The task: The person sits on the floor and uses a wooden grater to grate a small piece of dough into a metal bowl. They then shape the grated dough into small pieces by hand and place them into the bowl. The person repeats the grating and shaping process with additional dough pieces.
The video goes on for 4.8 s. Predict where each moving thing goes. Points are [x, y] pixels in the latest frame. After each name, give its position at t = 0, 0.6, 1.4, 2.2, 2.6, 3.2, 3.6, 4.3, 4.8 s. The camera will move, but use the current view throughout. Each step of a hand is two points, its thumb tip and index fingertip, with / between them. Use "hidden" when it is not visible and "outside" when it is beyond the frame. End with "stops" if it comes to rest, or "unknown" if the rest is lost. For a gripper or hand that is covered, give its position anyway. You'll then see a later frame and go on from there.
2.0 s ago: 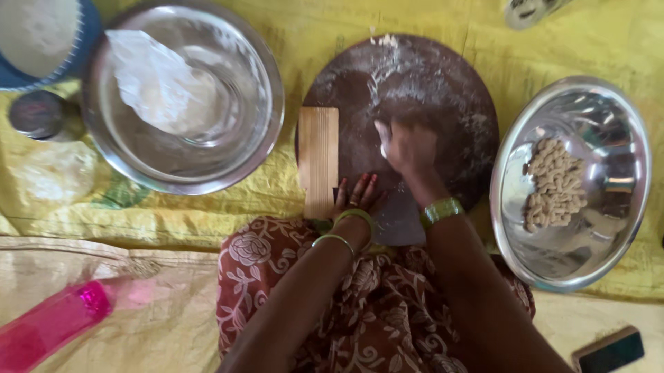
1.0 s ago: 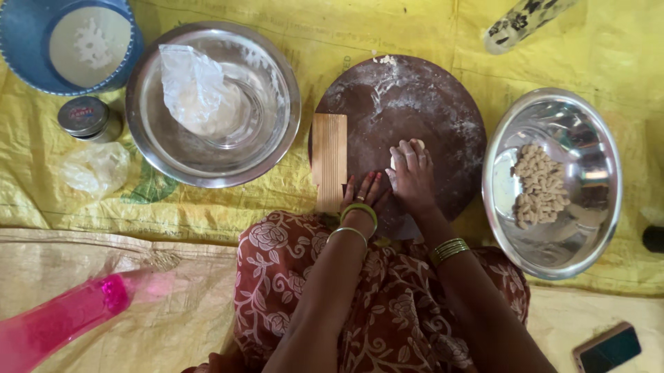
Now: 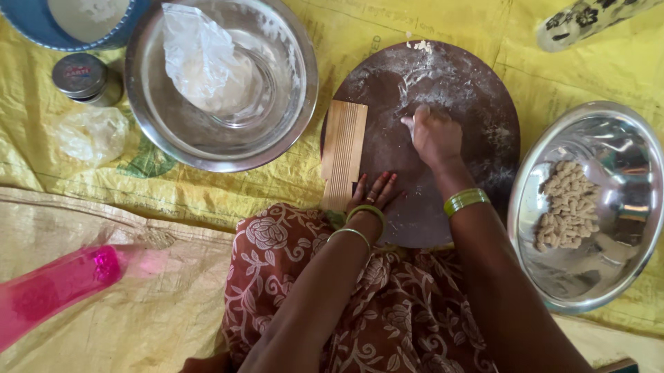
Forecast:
small piece of dough: [417, 126] [426, 184] [432, 205] [410, 143] [429, 169] [430, 177] [427, 184] [422, 159] [424, 113]
ridged wooden grater paddle: [343, 151] [343, 151] [343, 151] [346, 155] [351, 163] [352, 159] [368, 117] [365, 107] [365, 107]
left hand: [377, 223]/[404, 192] [389, 235]/[403, 187] [381, 268]/[377, 259] [348, 218]/[343, 195] [345, 220]/[338, 197] [369, 202]/[330, 166] [354, 148]/[345, 113] [391, 229]/[388, 186] [388, 228]/[381, 176]
right hand: [405, 118]/[423, 119] [415, 180]/[427, 180] [424, 212]/[423, 201] [406, 128]/[415, 136] [394, 193]/[415, 165] [418, 178]/[454, 166] [412, 191]/[432, 169] [409, 167]/[425, 145] [419, 96]/[432, 103]

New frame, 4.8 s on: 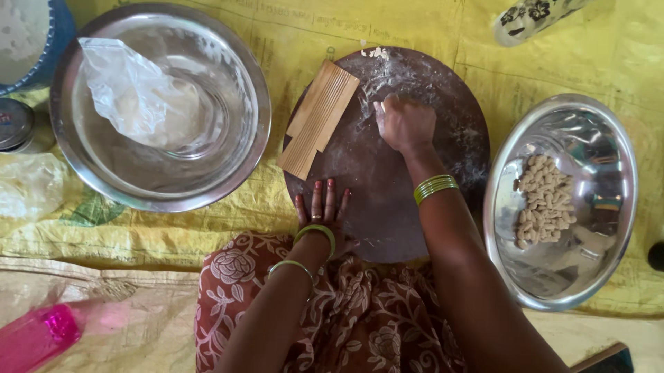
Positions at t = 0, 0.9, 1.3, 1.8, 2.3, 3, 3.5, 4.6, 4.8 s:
small piece of dough: [386, 120] [365, 193] [355, 158] [350, 186] [393, 208] [398, 113] [389, 174] [383, 142] [385, 179]
left hand: [358, 241]/[347, 188] [351, 223]/[347, 179] [349, 220]/[351, 178] [342, 228]/[352, 188] [351, 247]/[358, 189] [340, 217]/[356, 189] [351, 246]/[352, 190] [346, 215]/[364, 185] [354, 226]/[361, 189]
right hand: [378, 104]/[392, 109] [353, 197]/[353, 190] [358, 156]/[361, 152] [354, 195]/[346, 188] [415, 222]/[415, 210] [393, 103]/[405, 108] [373, 209]/[376, 190] [380, 140]/[392, 135] [380, 182]/[389, 180]

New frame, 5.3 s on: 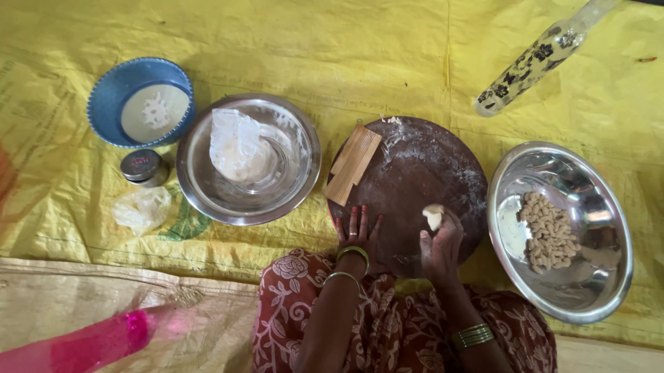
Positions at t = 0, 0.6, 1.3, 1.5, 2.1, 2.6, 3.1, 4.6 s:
small piece of dough: [434, 216] [403, 213] [392, 189] [388, 206] [402, 215] [405, 219] [398, 221] [399, 199]
left hand: [387, 269]/[379, 215] [384, 270]/[378, 217] [381, 264]/[378, 217] [373, 269]/[378, 218] [356, 236]/[322, 222] [358, 258]/[349, 233] [379, 258]/[373, 218] [377, 256]/[377, 223]
right hand: [427, 235]/[435, 220] [404, 218]/[418, 205] [402, 196]/[405, 180] [405, 217]/[400, 197] [414, 244]/[407, 223] [418, 251]/[412, 228] [400, 234]/[394, 212] [396, 187]/[408, 191]

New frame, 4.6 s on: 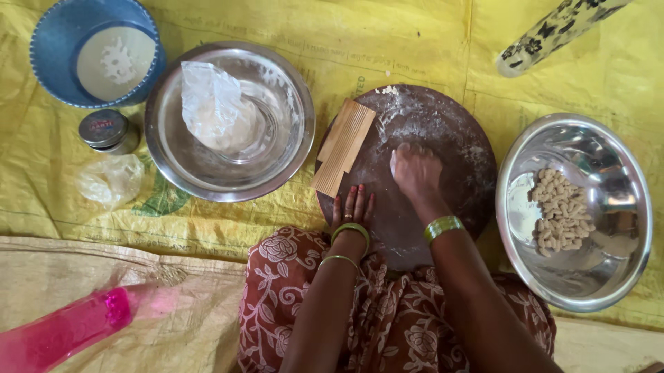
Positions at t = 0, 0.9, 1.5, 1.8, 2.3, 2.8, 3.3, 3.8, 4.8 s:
small piece of dough: [396, 163] [410, 200] [409, 186] [405, 179] [411, 185] [422, 187] [419, 203] [398, 174] [401, 185]
left hand: [371, 223]/[371, 189] [370, 227]/[366, 188] [375, 232]/[368, 188] [368, 215]/[371, 184] [375, 232]/[374, 190] [380, 234]/[371, 191] [370, 212]/[373, 183] [376, 225]/[374, 185] [373, 228]/[372, 187]
right hand: [394, 150]/[406, 154] [414, 210]/[423, 201] [394, 193]/[406, 174] [407, 184]/[404, 176] [411, 177]/[421, 181] [425, 193]/[426, 186] [406, 214]/[437, 192] [406, 176]/[408, 172] [394, 198]/[399, 177]

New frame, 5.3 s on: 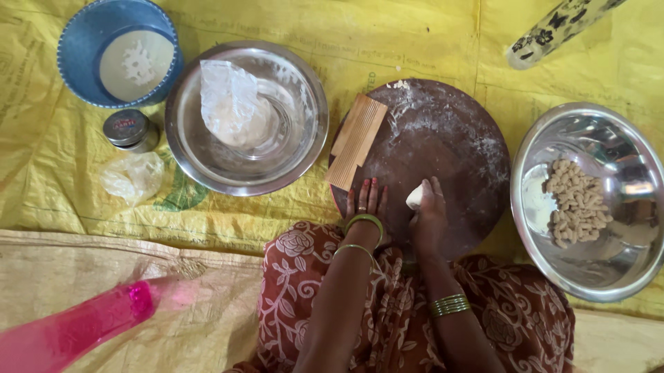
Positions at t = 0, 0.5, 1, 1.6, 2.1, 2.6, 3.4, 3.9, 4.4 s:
small piece of dough: [417, 196] [411, 155] [402, 149] [425, 195] [414, 170] [408, 156] [443, 195] [418, 186] [417, 169]
left hand: [385, 223]/[381, 189] [379, 208]/[382, 183] [384, 211]/[386, 183] [385, 213]/[382, 183] [379, 209]/[381, 184] [383, 210]/[385, 185] [386, 218]/[384, 178] [380, 207]/[382, 182] [377, 213]/[381, 182]
right hand: [422, 206]/[425, 182] [413, 152]/[422, 150] [406, 151]/[409, 142] [418, 203]/[436, 196] [415, 171]/[415, 166] [410, 145]/[418, 147] [428, 207]/[451, 191] [419, 183]/[419, 180] [419, 164]/[423, 155]

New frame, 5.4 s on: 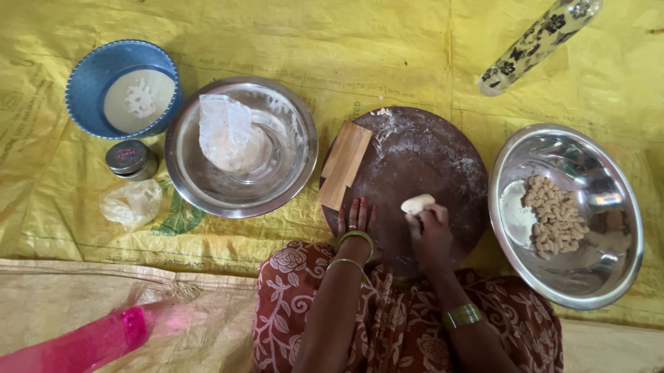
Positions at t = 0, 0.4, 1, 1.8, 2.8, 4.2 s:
small piece of dough: [417, 204] [417, 202] [415, 181] [413, 190] [411, 216] [395, 193]
left hand: [374, 233]/[373, 202] [372, 239]/[372, 207] [377, 248]/[374, 205] [383, 242]/[373, 205] [375, 239]/[370, 201] [379, 251]/[370, 208]
right hand: [408, 218]/[419, 218] [408, 209]/[417, 194] [417, 180]/[417, 179] [404, 215]/[404, 195] [406, 230]/[419, 221] [394, 195]/[396, 190]

